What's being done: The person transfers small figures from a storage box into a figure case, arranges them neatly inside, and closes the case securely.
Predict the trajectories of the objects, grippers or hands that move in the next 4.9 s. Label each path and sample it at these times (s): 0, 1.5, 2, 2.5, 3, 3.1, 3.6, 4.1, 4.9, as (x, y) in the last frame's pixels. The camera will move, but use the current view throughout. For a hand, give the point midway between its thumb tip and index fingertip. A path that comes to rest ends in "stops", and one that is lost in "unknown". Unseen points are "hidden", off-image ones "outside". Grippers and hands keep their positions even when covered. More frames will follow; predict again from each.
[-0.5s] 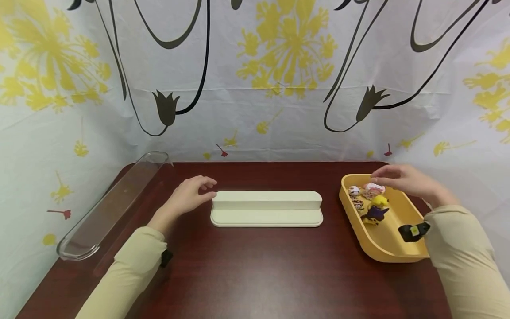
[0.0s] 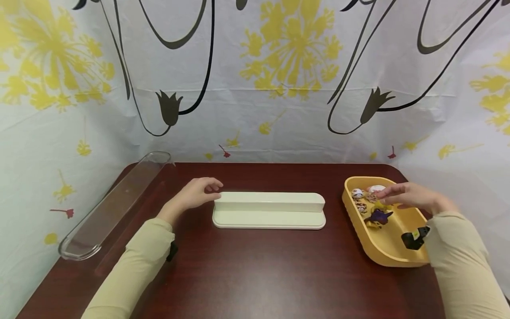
purple-hooded yellow figure: (379, 218) (375, 217) (375, 216) (376, 216) (375, 214) (376, 213) (377, 204) (368, 192) (333, 186)
right hand: (385, 199) (382, 215) (381, 216) (381, 216) (383, 213) (383, 212) (381, 203) (374, 191) (338, 183)

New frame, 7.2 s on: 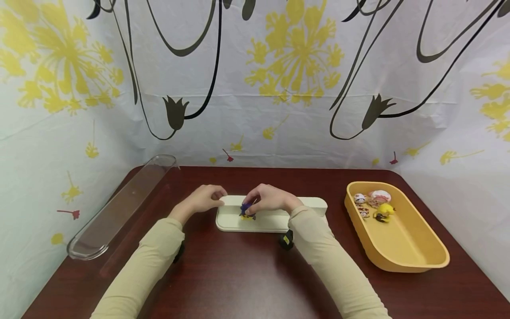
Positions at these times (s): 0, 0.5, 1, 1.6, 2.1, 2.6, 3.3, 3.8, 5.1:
purple-hooded yellow figure: (246, 211) (240, 214) (237, 216) stops
right hand: (249, 210) (243, 214) (239, 216) (235, 215) (235, 213) (237, 213) (242, 209) (256, 197) (338, 165)

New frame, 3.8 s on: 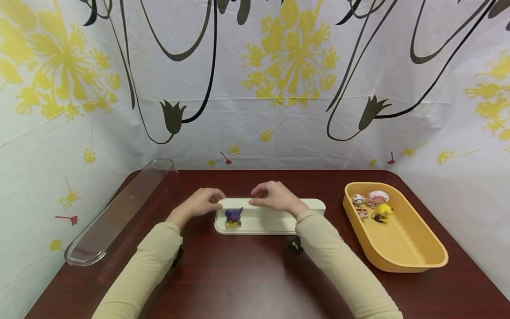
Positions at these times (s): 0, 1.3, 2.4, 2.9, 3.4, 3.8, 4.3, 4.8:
right hand: (254, 199) (335, 166) (373, 187) (374, 197) (370, 204) (369, 208) (365, 211) (363, 212)

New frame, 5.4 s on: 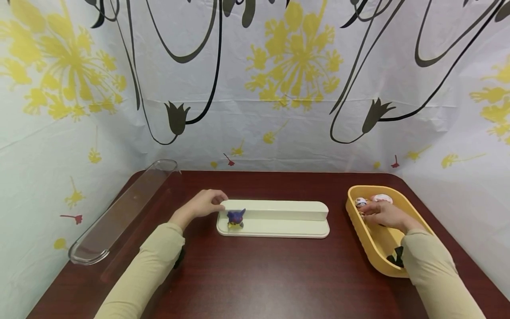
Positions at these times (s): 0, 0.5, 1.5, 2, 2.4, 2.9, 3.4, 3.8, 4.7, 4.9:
small white figure with orange-red head: (363, 214) (365, 214) (374, 202) (372, 193) (366, 185) (354, 181) (338, 179) (329, 180) (306, 190) (300, 193)
right hand: (366, 215) (369, 211) (380, 199) (377, 189) (370, 183) (359, 178) (342, 176) (333, 177) (311, 187) (304, 190)

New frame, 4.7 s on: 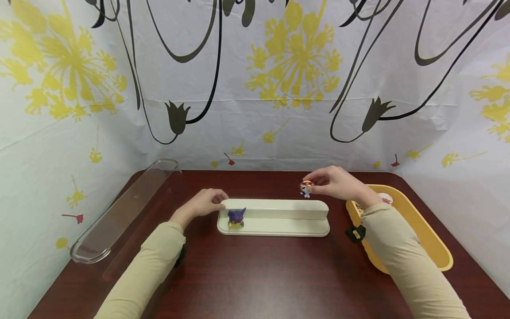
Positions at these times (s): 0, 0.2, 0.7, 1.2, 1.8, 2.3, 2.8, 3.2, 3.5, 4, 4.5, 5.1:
small white figure with orange-red head: (306, 189) (300, 191) (284, 199) (270, 210) (262, 216) (258, 219) stops
right hand: (311, 186) (304, 189) (288, 198) (275, 208) (266, 215) (262, 219) (259, 220) (259, 218) (259, 217) (260, 218) (268, 211) (291, 191)

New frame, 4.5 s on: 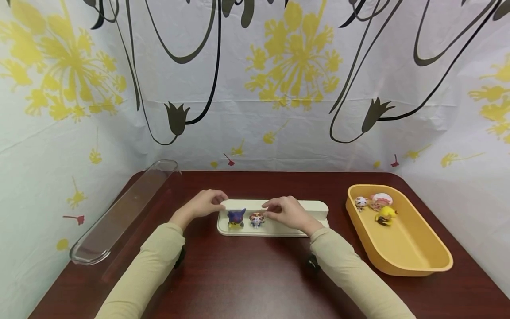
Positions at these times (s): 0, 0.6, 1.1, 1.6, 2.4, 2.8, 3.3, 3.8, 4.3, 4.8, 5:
right hand: (268, 211) (291, 191) (325, 176) (355, 175) (387, 189) (389, 193) (390, 197) (391, 203) (389, 207) (388, 211) (388, 211)

